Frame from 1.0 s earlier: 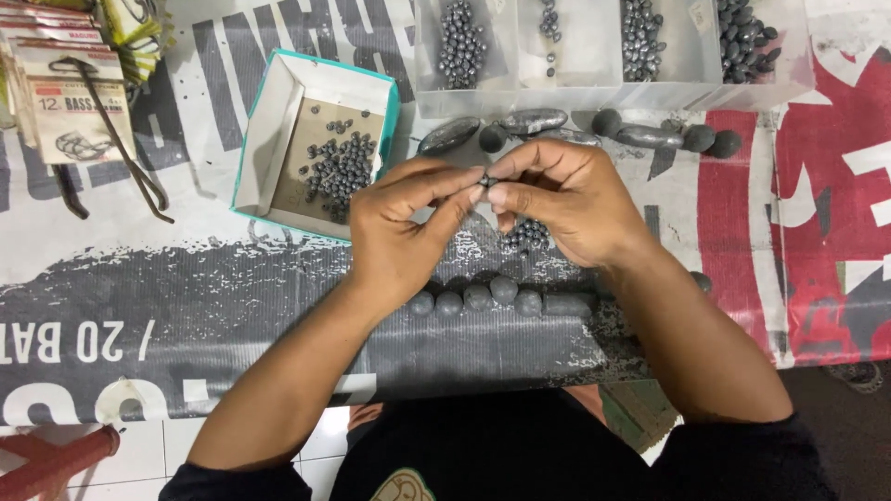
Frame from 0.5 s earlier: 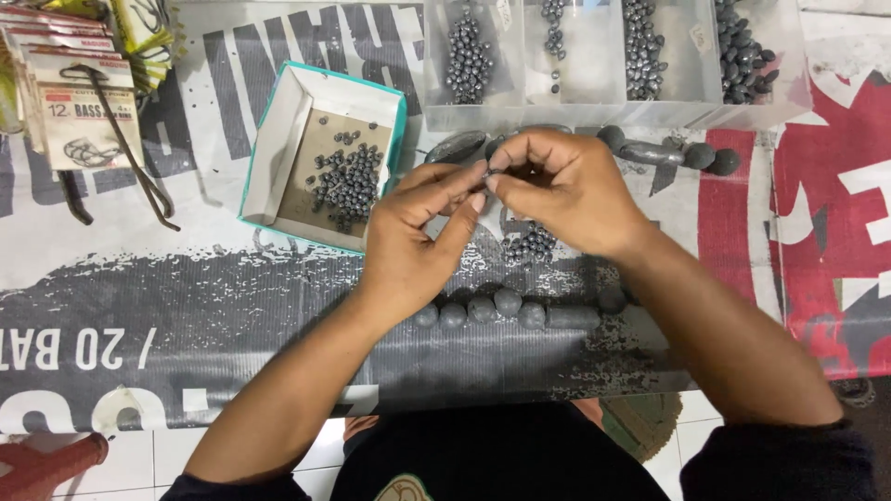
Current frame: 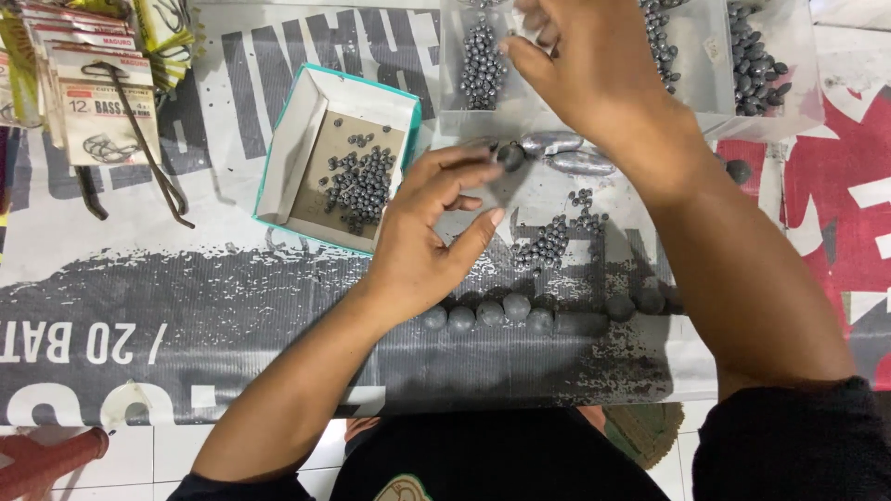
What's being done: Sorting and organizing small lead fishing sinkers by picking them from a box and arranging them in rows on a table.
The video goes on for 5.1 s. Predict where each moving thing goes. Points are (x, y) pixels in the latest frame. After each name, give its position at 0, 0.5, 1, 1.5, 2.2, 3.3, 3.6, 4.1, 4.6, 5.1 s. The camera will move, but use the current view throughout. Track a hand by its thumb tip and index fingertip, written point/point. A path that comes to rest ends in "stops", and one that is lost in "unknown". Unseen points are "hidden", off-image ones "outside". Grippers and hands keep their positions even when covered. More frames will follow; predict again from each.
left hand: (496, 217)/(498, 170) (494, 207)/(503, 188) (496, 207)/(506, 195) (501, 215)/(511, 202) (494, 247)/(496, 238) (512, 262)/(508, 251) (512, 259)/(508, 253) (498, 241)/(496, 234) (500, 216)/(504, 205) (501, 212)/(498, 197)
right hand: (506, 50)/(523, 30) (537, 267)/(514, 246) (525, 272)/(513, 255) (521, 266)/(514, 252) (524, 257)/(513, 253) (542, 265)/(529, 242) (545, 264)/(531, 246) (539, 263)/(526, 253) (542, 221)/(527, 208) (517, 217)/(508, 196)

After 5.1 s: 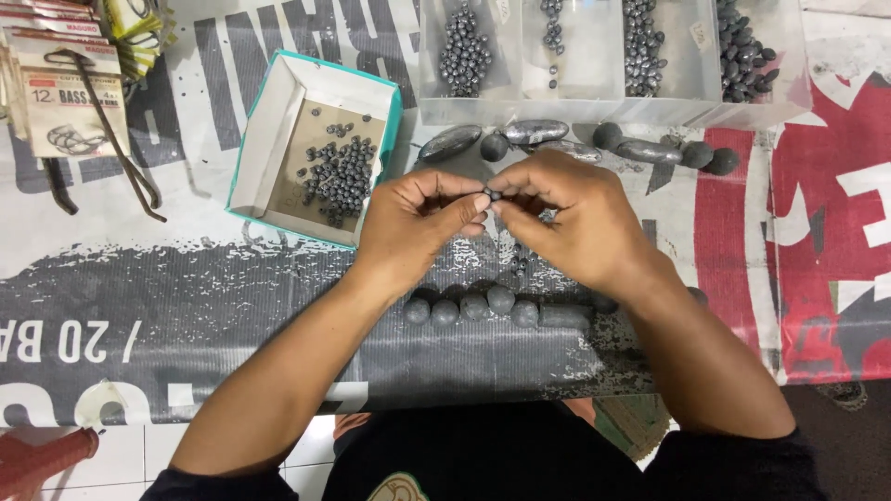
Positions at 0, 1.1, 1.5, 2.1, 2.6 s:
left hand: (486, 203)/(483, 188) (469, 186)/(482, 176) (494, 242)/(501, 230) (502, 265)/(509, 261) (489, 242)/(493, 228)
right hand: (501, 208)/(492, 186) (506, 23)/(543, 25) (525, 228)/(519, 227) (541, 244)/(527, 232) (521, 261)/(512, 255)

